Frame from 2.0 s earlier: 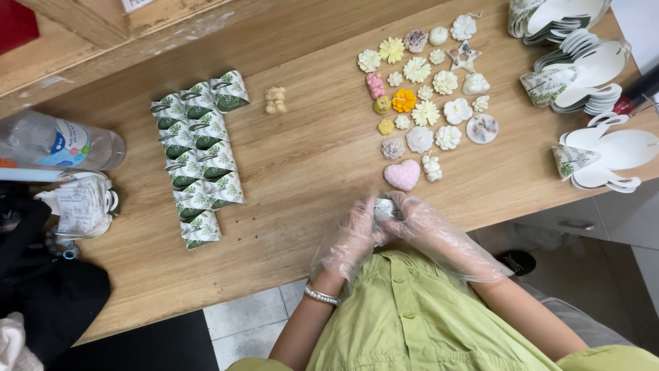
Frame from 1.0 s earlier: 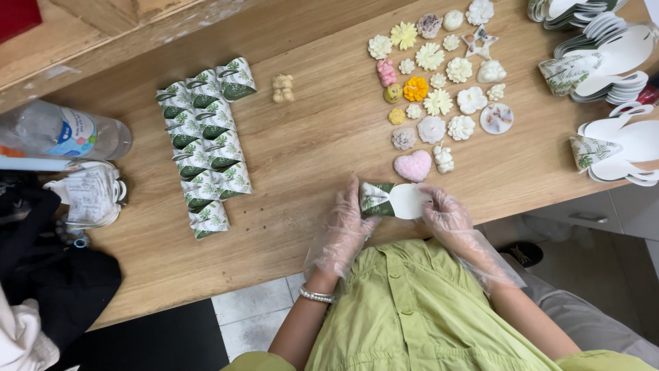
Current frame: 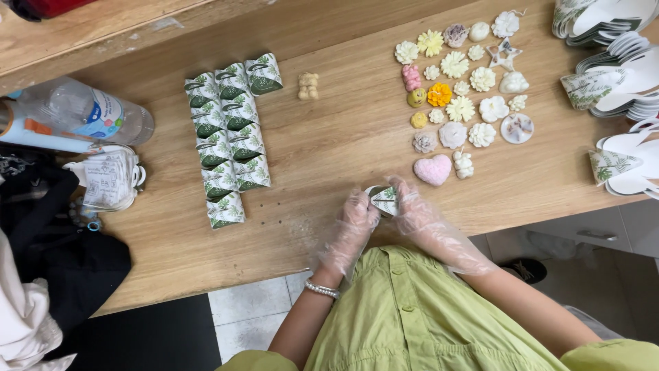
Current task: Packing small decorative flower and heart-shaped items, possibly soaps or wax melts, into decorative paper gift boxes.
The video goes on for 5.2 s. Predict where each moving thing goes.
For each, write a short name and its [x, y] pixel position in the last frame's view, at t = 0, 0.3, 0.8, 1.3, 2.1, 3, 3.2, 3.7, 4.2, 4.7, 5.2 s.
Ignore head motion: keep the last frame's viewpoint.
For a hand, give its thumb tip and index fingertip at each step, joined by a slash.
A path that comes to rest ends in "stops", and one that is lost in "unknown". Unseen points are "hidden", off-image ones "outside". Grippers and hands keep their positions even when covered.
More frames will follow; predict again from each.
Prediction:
green leaf-print paper gift box: [383, 201] [377, 204] [381, 201] [381, 198] [384, 194] [337, 207] stops
printed translucent sachet: hidden hidden hidden hidden hidden [422, 165] [406, 174] [413, 183] [415, 184] [411, 202] [414, 172]
left hand: [374, 204]/[370, 198] [374, 210]/[368, 204] [349, 202]/[347, 205] [372, 204]/[377, 195] [380, 211]/[364, 178] [367, 189]/[341, 149] [415, 197]/[388, 155] [339, 164]/[358, 156] [415, 196]/[417, 184] [405, 214]/[408, 188] [388, 129]/[426, 128]
right hand: [392, 217]/[393, 177] [398, 209]/[387, 178] [411, 204]/[405, 171] [398, 205]/[406, 173] [388, 209]/[369, 192] [424, 160]/[415, 149] [412, 168]/[404, 163] [432, 177]/[430, 172] [424, 188]/[455, 144] [448, 165]/[439, 167] [432, 205]/[435, 190]

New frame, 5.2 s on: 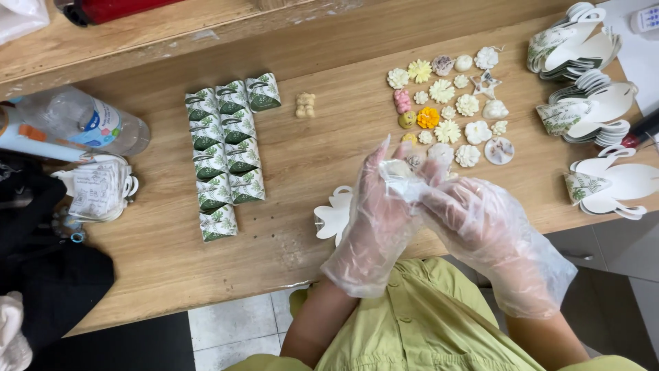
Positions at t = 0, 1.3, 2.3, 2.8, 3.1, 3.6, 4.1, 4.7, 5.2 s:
printed translucent sachet: [404, 181] [381, 221] [350, 219] [347, 214] [346, 211] [343, 206] stops
small white flower-shaped wax melt: [394, 170] [403, 212] [412, 187] [415, 205] [417, 208] hidden hidden [473, 174] [454, 172]
left hand: [379, 143]/[414, 143] [439, 245]/[397, 160] [349, 212]/[351, 191] [400, 217]/[415, 195] [401, 214]/[418, 197] [417, 216]/[438, 195] [459, 224]/[468, 213] [419, 213]/[418, 198] [424, 231]/[417, 221]
right hand: [421, 212]/[424, 196] [402, 230]/[387, 210] [409, 208]/[414, 176] [412, 226]/[418, 191] [411, 225]/[420, 197] [425, 222]/[420, 200] [461, 232]/[445, 215] [464, 183]/[467, 170] [446, 183]/[462, 169]

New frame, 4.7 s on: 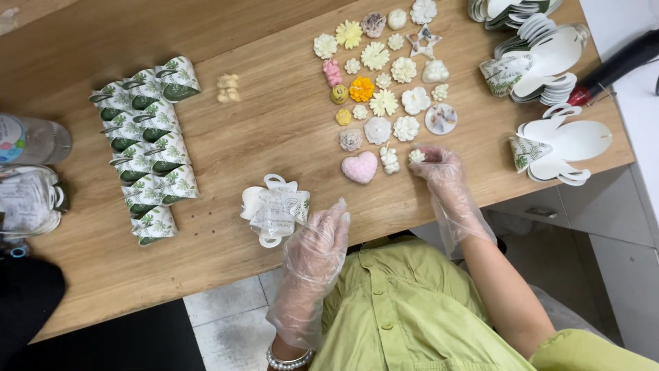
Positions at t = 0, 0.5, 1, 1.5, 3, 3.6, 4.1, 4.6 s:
printed translucent sachet: [278, 210] [278, 210] [278, 210] [266, 216] [278, 231] [301, 251] [304, 252] hidden
small white flower-shaped wax melt: [416, 158] [399, 155] [377, 163] stops
left hand: [345, 221]/[343, 206] [357, 234]/[352, 221] [246, 229]/[247, 209] [223, 234]/[225, 220] [248, 236]/[257, 208] [264, 277]/[281, 233] [277, 234]/[269, 227] [131, 274]/[117, 275]
right hand: [411, 165]/[414, 150] [393, 166]/[410, 148] [381, 198]/[384, 189] [295, 224]/[287, 204] [294, 226]/[292, 212] [314, 227]/[316, 216] [343, 220]/[341, 212] unknown

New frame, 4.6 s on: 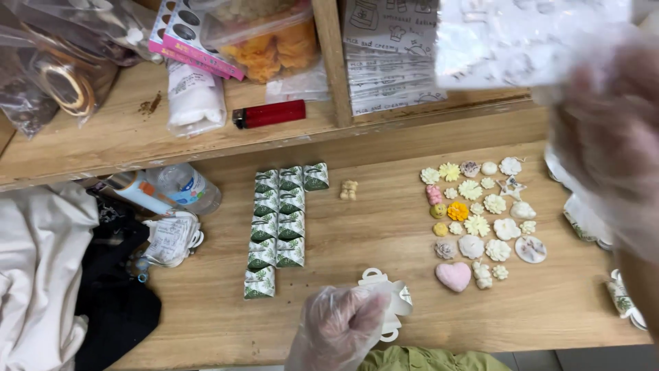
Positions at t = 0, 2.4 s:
left hand: [381, 293]/[380, 289] [371, 311]/[363, 295]

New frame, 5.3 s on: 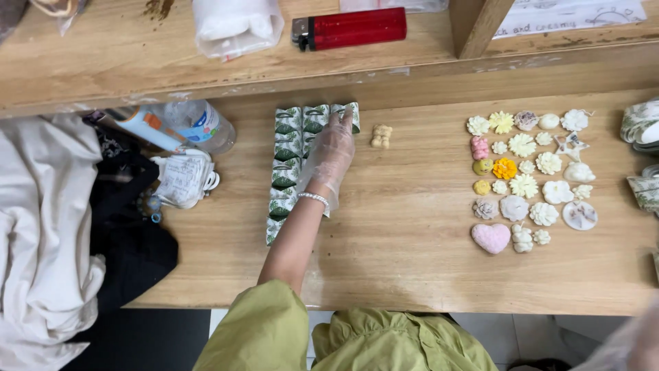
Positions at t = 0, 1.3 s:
green leaf-print paper gift box: [346, 116] [408, 204]
left hand: [345, 132]/[348, 107] [418, 221]/[402, 185]
right hand: [598, 253]/[623, 244] [417, 238]/[426, 209]

